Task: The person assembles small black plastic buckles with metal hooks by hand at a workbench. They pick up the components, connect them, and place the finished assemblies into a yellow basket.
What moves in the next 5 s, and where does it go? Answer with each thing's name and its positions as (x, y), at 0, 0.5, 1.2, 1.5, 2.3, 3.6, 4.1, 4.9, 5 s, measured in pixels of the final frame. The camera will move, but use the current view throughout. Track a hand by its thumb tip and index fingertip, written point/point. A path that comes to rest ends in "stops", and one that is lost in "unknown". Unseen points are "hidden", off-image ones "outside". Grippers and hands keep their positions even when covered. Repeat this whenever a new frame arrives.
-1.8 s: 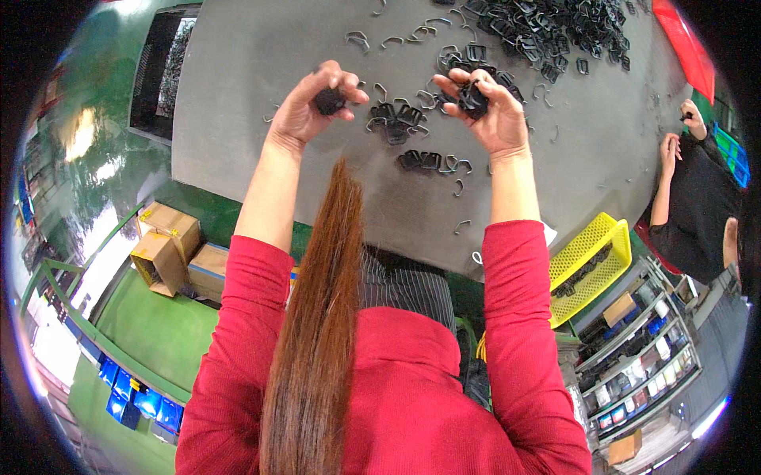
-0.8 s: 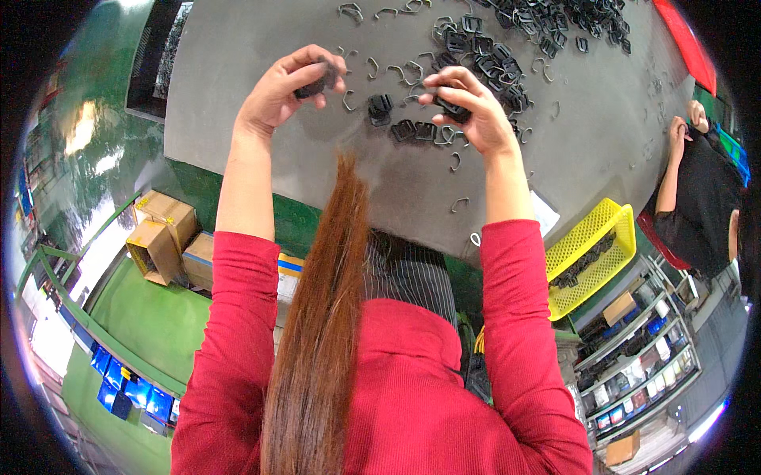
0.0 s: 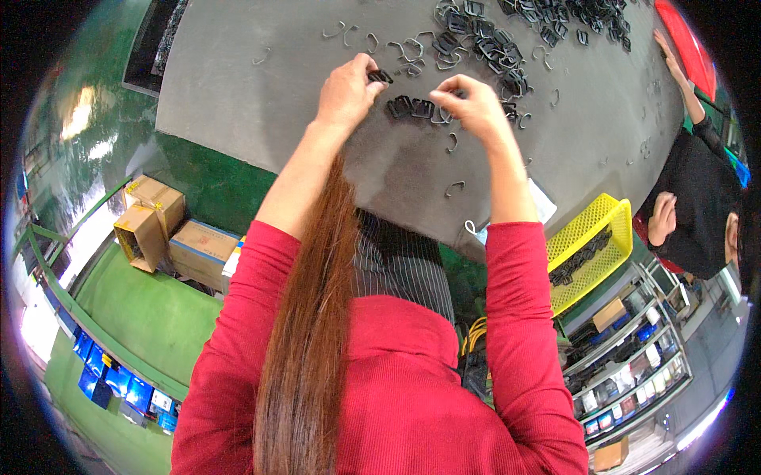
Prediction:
handful of black plastic buckles: (459, 95) (509, 154) hidden hidden hidden hidden hidden hidden hidden
handful of black plastic buckles: hidden hidden hidden hidden hidden hidden (390, 12) (390, 39) (354, 43)
left hand: (382, 83)/(369, 71) (376, 97)/(368, 93) (593, 261)/(606, 234) (504, 118)/(505, 101) (435, 11)/(416, 7) (420, 18)/(398, 6) (389, 12)/(379, 6) (380, 41)/(372, 36) (364, 35)/(369, 38)
right hand: (439, 100)/(445, 90) (508, 143)/(507, 143) (585, 273)/(592, 274) (567, 181)/(580, 171) (508, 75)/(508, 69) (447, 63)/(474, 66) (497, 84)/(494, 90) (490, 70)/(482, 67) (446, 57)/(457, 56)

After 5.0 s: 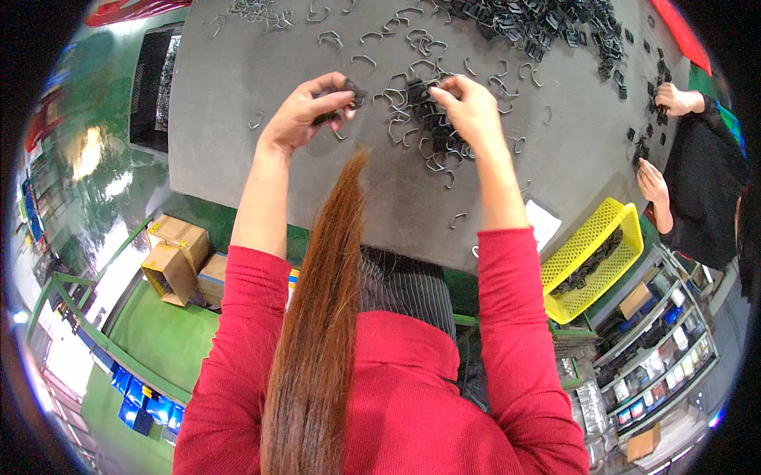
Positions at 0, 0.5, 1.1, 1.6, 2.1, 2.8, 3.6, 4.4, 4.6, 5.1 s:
handful of black plastic buckles: (339, 102) (394, 87) (350, 108) (419, 139) (386, 146) (422, 164) hidden hidden hidden hidden
handful of black plastic buckles: (488, 132) (505, 129) (423, 127) (450, 131) (517, 161) (556, 225) hidden hidden hidden hidden
bunch of loose metal hooks: hidden (414, 81) (414, 81) (414, 81) (414, 81) (414, 81) (414, 81) (409, 82) (346, 68) (220, 66)
left hand: (347, 94)/(353, 92) (423, 109)/(405, 103) (359, 85)/(368, 90) (425, 139)/(413, 131) (407, 118)/(414, 124) (427, 171)/(423, 159) (544, 232)/(569, 220) (498, 78)/(500, 48) (391, 55)/(385, 24) (443, 129)/(462, 105)
right hand: (432, 95)/(445, 89) (509, 107)/(495, 94) (423, 129)/(436, 120) (451, 132)/(466, 127) (516, 147)/(515, 152) (563, 216)/(561, 215) (575, 269)/(587, 265) (525, 236)/(539, 223) unknown

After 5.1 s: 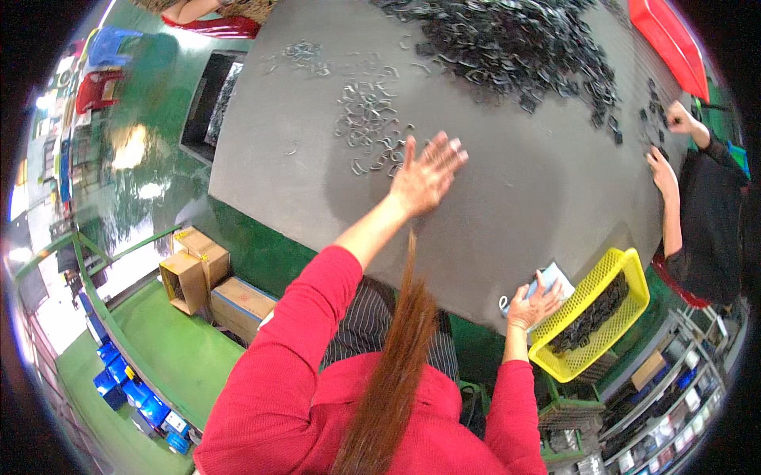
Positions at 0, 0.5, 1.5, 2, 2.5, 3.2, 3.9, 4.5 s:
bunch of loose metal hooks: (369, 119) (369, 119) (369, 119) (222, 97) hidden hidden hidden hidden
heap of black buckles and hooks: hidden hidden hidden hidden hidden hidden (495, 46) (474, 145)
left hand: (448, 179)/(465, 156) (383, 95)/(379, 74) (385, 178)/(396, 149) (248, 103)/(244, 85) (296, 52)/(286, 33) (223, 109)/(217, 94) (483, 42)/(479, 26) (471, 125)/(466, 115)
right hand: (529, 286)/(542, 273) (532, 293)/(545, 278) (543, 285)/(553, 274) (517, 260)/(524, 249) (511, 253)/(517, 244) (504, 202)/(513, 193) (486, 52)/(514, 44) (482, 156)/(493, 149)

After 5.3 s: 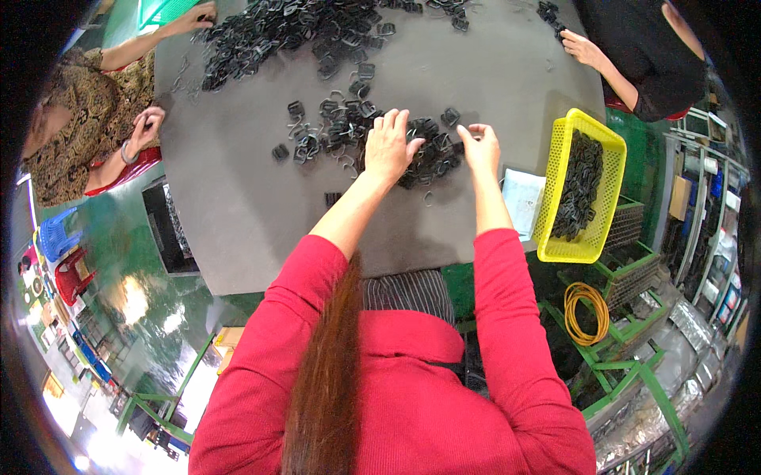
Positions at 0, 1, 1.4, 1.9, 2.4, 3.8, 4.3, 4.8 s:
handful of black plastic buckles: hidden hidden hidden (353, 105) (372, 100) (385, 124) (382, 137) (380, 149)
handful of black plastic buckles: hidden (482, 161) (472, 131) (453, 108) (412, 108) (447, 145) (464, 150) (482, 155)
left hand: (419, 141)/(408, 116) (432, 126)/(418, 117) (383, 82)/(363, 80) (357, 91)/(362, 93) (375, 97)/(361, 97) (396, 123)/(389, 123) (392, 123)/(375, 122) (388, 129)/(388, 139)
right hand: (459, 131)/(474, 129) (467, 168)/(480, 162) (474, 118)/(467, 113) (442, 93)/(441, 95) (408, 112)/(420, 109) (437, 152)/(454, 139) (428, 150)/(440, 133) (466, 142)/(466, 142)

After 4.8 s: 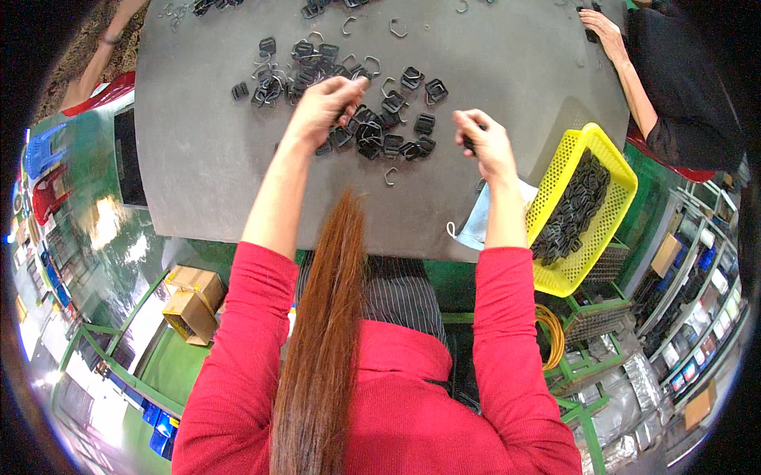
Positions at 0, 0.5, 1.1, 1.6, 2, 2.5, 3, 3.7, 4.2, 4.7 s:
handful of black plastic buckles: (347, 104) hidden hidden (459, 116) hidden hidden hidden hidden hidden hidden
handful of black plastic buckles: (470, 141) (451, 150) (431, 159) (568, 227) hidden hidden hidden hidden hidden hidden
handful of black plastic buckles: hidden hidden hidden hidden hidden (418, 72) (363, 113) (323, 141) (301, 155) (317, 147)
handful of black plastic buckles: hidden hidden hidden hidden hidden (433, 89) (462, 120) (419, 128) (386, 107) (452, 132)
left hand: (362, 83)/(360, 95) (372, 100)/(362, 99) (418, 107)/(401, 86) (467, 118)/(450, 109) (563, 192)/(560, 172) (419, 79)/(408, 69) (373, 114)/(352, 102) (333, 141)/(316, 133) (309, 128)/(312, 133) (331, 138)/(331, 138)
right hand: (454, 121)/(455, 121) (430, 141)/(440, 137) (428, 162)/(441, 153) (566, 217)/(566, 217) (586, 218)/(589, 213) (434, 96)/(443, 87) (464, 125)/(456, 112) (409, 130)/(417, 130) (381, 112)/(391, 109) (444, 132)/(451, 140)

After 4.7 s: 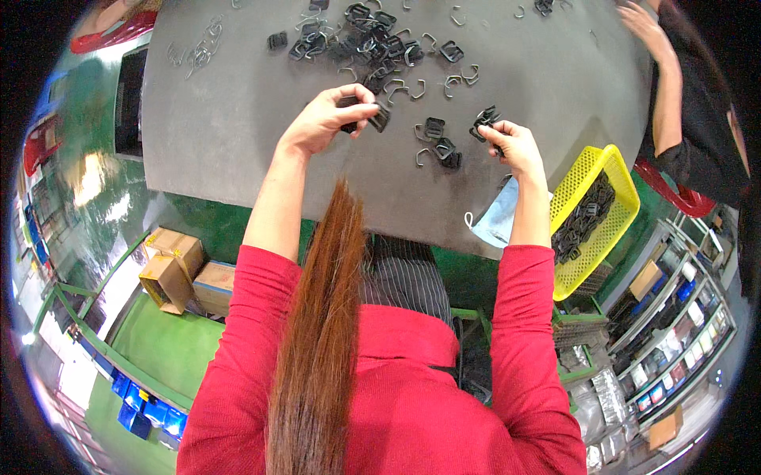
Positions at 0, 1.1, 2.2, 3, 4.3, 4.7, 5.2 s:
handful of black plastic buckles: (357, 114) (411, 73) (428, 127) hidden hidden hidden hidden
handful of black plastic buckles: (487, 126) (535, 196) (447, 154) (582, 255) hidden hidden hidden
black plastic buckles: hidden hidden hidden hidden (344, 59) (375, 52) (321, 43)
black plastic buckles: hidden hidden hidden hidden (417, 53) (452, 56) (419, 41)
left hand: (375, 107)/(372, 107) (410, 40)/(428, 49) (431, 134)/(418, 115) (588, 239)/(579, 222) (338, 50)/(347, 47) (377, 57)/(367, 51) (319, 32)/(328, 34)
right hand: (481, 125)/(485, 133) (554, 175)/(535, 181) (446, 154)/(452, 151) (584, 243)/(582, 242) (408, 65)/(411, 53) (436, 52)/(446, 50) (409, 25)/(412, 28)

